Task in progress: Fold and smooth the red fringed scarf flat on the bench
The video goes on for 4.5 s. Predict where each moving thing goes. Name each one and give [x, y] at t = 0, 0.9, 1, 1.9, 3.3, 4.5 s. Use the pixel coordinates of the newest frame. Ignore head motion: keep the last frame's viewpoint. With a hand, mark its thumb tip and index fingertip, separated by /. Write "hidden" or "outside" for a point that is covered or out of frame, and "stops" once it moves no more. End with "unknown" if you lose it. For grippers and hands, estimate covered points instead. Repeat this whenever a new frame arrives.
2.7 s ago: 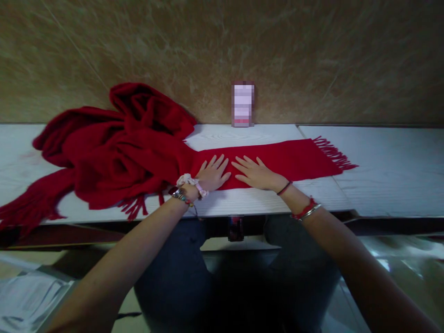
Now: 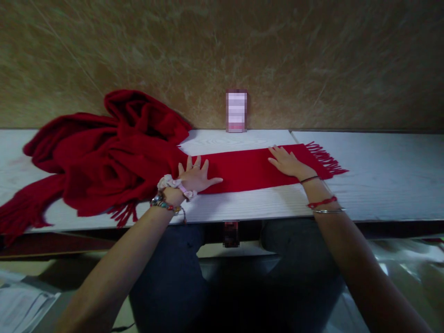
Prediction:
left hand: [222, 177]/[207, 160] [241, 192]/[243, 174] [242, 195]/[246, 180] [238, 182]/[240, 182] [235, 194]/[250, 189] [234, 185]/[239, 171]
right hand: [269, 159]/[268, 149] [256, 188]/[248, 173] [260, 189]/[251, 177] [267, 176]/[264, 180] [272, 185]/[266, 187] [258, 173]/[253, 171]

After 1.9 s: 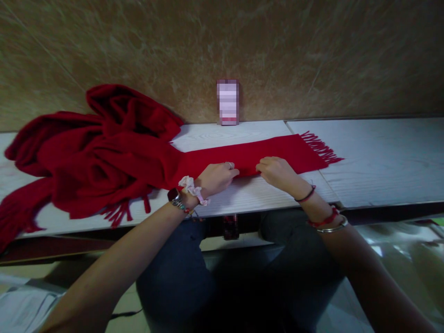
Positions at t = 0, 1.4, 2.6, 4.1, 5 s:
left hand: [233, 176]/[235, 176] [230, 188]/[245, 183] [229, 180]/[234, 165] [226, 178]/[219, 162] [226, 178]/[219, 163]
right hand: [261, 169]/[259, 173] [266, 178]/[261, 180] [252, 167]/[248, 164] [239, 163]/[236, 150] [240, 156]/[237, 147]

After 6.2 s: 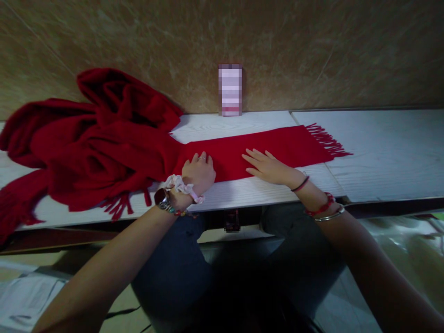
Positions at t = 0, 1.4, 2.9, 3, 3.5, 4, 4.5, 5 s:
red fringed scarf: [219, 159] [218, 159] [216, 153] stops
left hand: [213, 169]/[211, 157] [204, 160]/[197, 145] [225, 169]/[231, 168] [227, 169]/[231, 169] [226, 168]/[230, 169] [232, 169]/[233, 171] [233, 173]/[236, 174] [233, 173]/[235, 174]
right hand: [247, 170]/[241, 156] [247, 170]/[241, 157] [255, 169]/[244, 168] [252, 169]/[245, 168] [253, 165]/[250, 170] [258, 162]/[256, 167] stops

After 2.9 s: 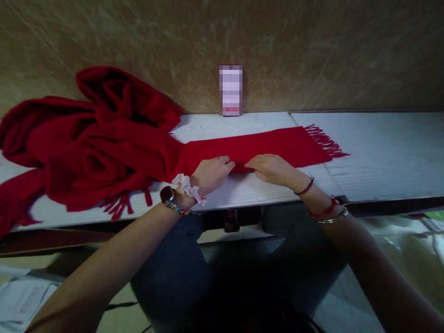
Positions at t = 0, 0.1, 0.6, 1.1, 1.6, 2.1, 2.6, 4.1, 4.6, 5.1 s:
left hand: [226, 169]/[231, 168] [227, 169]/[231, 169] [227, 167]/[231, 169] [233, 169]/[233, 171] [234, 172]/[237, 174] [234, 173]/[236, 174] [236, 174]/[239, 172] [233, 173]/[234, 174] [236, 181]/[242, 176] [231, 170]/[234, 168]
right hand: [255, 169]/[244, 168] [253, 169]/[246, 168] [253, 165]/[251, 170] [259, 163]/[256, 167] [263, 165]/[260, 168] [260, 165]/[258, 169] [258, 170]/[256, 171] [260, 168]/[258, 170] [257, 175]/[251, 172] [253, 164]/[247, 162]

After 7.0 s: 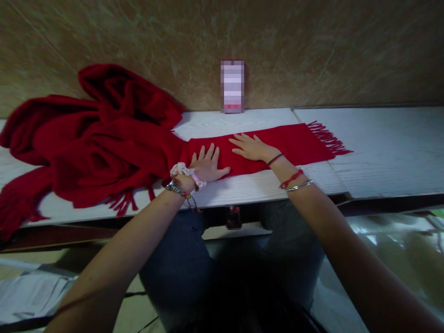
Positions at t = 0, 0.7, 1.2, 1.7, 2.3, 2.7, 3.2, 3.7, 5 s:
red fringed scarf: [222, 155] [224, 155] [224, 155] [224, 155] [222, 157] [221, 155] [222, 153] [224, 152] [228, 147]
right hand: [233, 152]/[228, 141] [267, 157]/[263, 145] [255, 163]/[249, 151] [247, 176]/[240, 161] [245, 169]/[237, 169] [241, 165]/[242, 168] [243, 164]/[243, 167] [249, 165]/[248, 169] [335, 148]/[324, 148]

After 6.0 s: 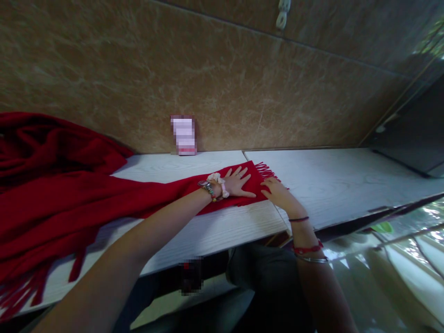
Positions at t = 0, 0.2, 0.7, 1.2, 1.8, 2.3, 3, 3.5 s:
red fringed scarf: [177, 192] [175, 192] [169, 197] [172, 198] [168, 198] [163, 194] stops
left hand: [256, 196]/[252, 175] [245, 202]/[242, 179] [240, 207]/[236, 185] [234, 189]/[228, 176] [232, 192]/[226, 178] [211, 168]/[214, 168] [228, 180]/[230, 171] [234, 194]/[232, 177]
right hand: [263, 188]/[259, 185] [262, 187]/[256, 183] [247, 190]/[243, 181] [237, 175]/[236, 168] [245, 172]/[242, 163] [231, 181]/[231, 174] [234, 179]/[236, 169] [237, 174]/[236, 165]

